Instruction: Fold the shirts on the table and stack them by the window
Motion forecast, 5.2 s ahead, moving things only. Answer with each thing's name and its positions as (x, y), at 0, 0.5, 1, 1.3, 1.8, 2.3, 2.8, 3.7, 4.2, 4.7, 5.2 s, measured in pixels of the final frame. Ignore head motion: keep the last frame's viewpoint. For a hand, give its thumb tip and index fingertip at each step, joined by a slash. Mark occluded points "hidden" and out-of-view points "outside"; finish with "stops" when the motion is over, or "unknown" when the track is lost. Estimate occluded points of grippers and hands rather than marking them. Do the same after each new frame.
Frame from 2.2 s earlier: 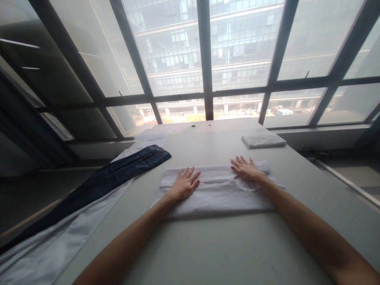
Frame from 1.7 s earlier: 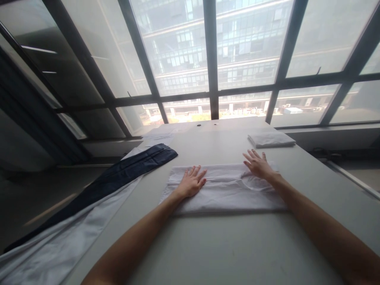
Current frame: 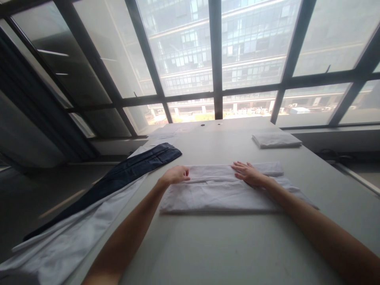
left hand: (189, 179)/(187, 178) (179, 188)/(171, 184) (172, 184)/(171, 179) (170, 185)/(171, 178) (201, 175)/(202, 169) (195, 172)/(194, 165) (195, 174)/(194, 166) (194, 172)/(190, 166) (199, 171)/(196, 163) (211, 180)/(211, 171) (221, 193)/(224, 181)

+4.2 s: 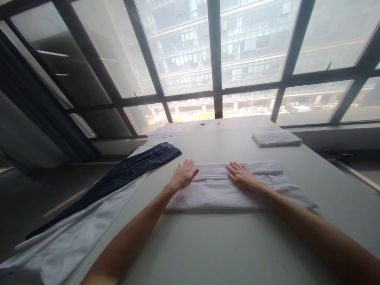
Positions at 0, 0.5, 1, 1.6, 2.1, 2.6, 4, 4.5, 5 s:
left hand: (198, 170)/(195, 162) (210, 179)/(210, 170) (220, 192)/(223, 179) (219, 191)/(222, 180) (220, 191)/(222, 180) (220, 190)/(222, 178) (253, 184)/(247, 171) (254, 184)/(247, 171) (241, 165)/(243, 162)
right hand: (228, 175)/(226, 166) (229, 174)/(227, 165) (218, 188)/(212, 176) (246, 162)/(248, 156) (263, 158)/(268, 155) (261, 154)/(265, 147) (284, 174)/(285, 174) (282, 171)/(275, 164) (264, 162)/(258, 154)

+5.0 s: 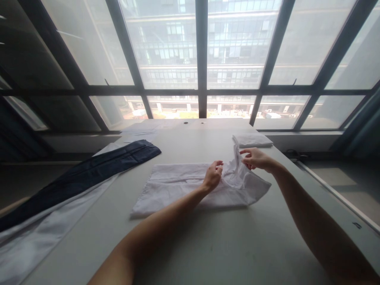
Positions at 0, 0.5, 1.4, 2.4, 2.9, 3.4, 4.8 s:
white shirt: (203, 186) (193, 187) (189, 187) stops
left hand: (221, 166)/(224, 162) (222, 166)/(219, 162) (214, 169)/(212, 160) (226, 180)/(223, 170) (224, 171)/(218, 163) (221, 171)/(217, 163) (209, 169)/(207, 162)
right hand: (241, 163)/(237, 155) (227, 160)/(223, 157) (214, 204)/(212, 187) (229, 180)/(230, 170) (230, 189)/(231, 177) (215, 225)/(210, 199) (209, 176)/(210, 168)

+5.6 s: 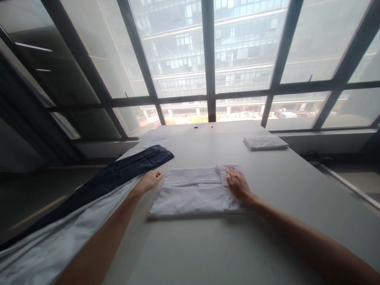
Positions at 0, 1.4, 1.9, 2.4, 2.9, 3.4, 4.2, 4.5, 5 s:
white shirt: (199, 191) (200, 191) (202, 190) (216, 190) (217, 190) (217, 188) (219, 188) stops
left hand: (165, 175)/(161, 179) (170, 182)/(165, 183) (174, 175)/(175, 166) (205, 173)/(204, 165) (212, 176)/(214, 170) (199, 166)/(199, 167) (212, 175)/(214, 169) stops
right hand: (227, 175)/(224, 170) (223, 179)/(219, 172) (228, 173)/(223, 177) (227, 174)/(223, 178) (225, 178)/(222, 179) (208, 213)/(206, 206) (215, 212)/(217, 215) (217, 207)/(216, 210) (206, 218)/(202, 211)

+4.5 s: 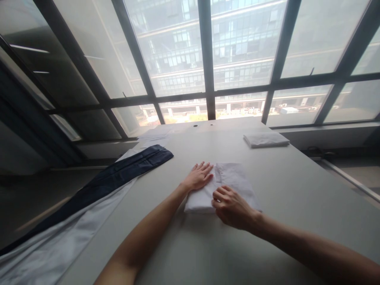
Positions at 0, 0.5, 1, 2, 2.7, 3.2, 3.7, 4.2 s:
left hand: (213, 175)/(214, 166) (214, 175)/(214, 166) (212, 174)/(214, 166) (193, 165)/(195, 165) (194, 165)/(193, 165) (216, 177)/(215, 167) stops
right hand: (217, 207)/(217, 210) (206, 218)/(202, 211) (204, 236)/(201, 228) (212, 207)/(211, 208) (211, 206)/(208, 204) (208, 206)/(207, 205) (224, 180)/(223, 171) (194, 248)/(185, 218)

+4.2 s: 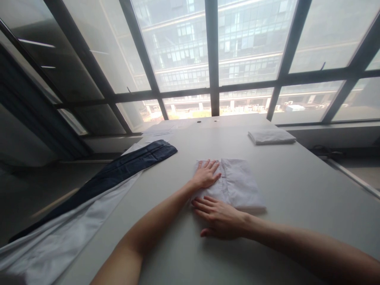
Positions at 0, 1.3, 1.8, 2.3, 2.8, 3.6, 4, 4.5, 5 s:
white shirt: (226, 184) (225, 184) (223, 183) (223, 183) (222, 180) (226, 184) (227, 181) (234, 185) (235, 183)
left hand: (221, 174)/(220, 163) (197, 168)/(189, 173) (197, 181)/(195, 181) (200, 175)/(196, 166) (206, 164)/(212, 156) (217, 164)/(223, 156) (219, 162)/(223, 155) (246, 163)/(243, 152) (243, 186)/(246, 175)
right hand: (198, 239)/(190, 210) (218, 198)/(220, 203) (230, 178)/(226, 170) (225, 182)/(221, 171) (222, 180)/(218, 170) (220, 167)/(219, 165) (225, 199)/(224, 200) (240, 178)/(237, 184) (248, 187)/(244, 173)

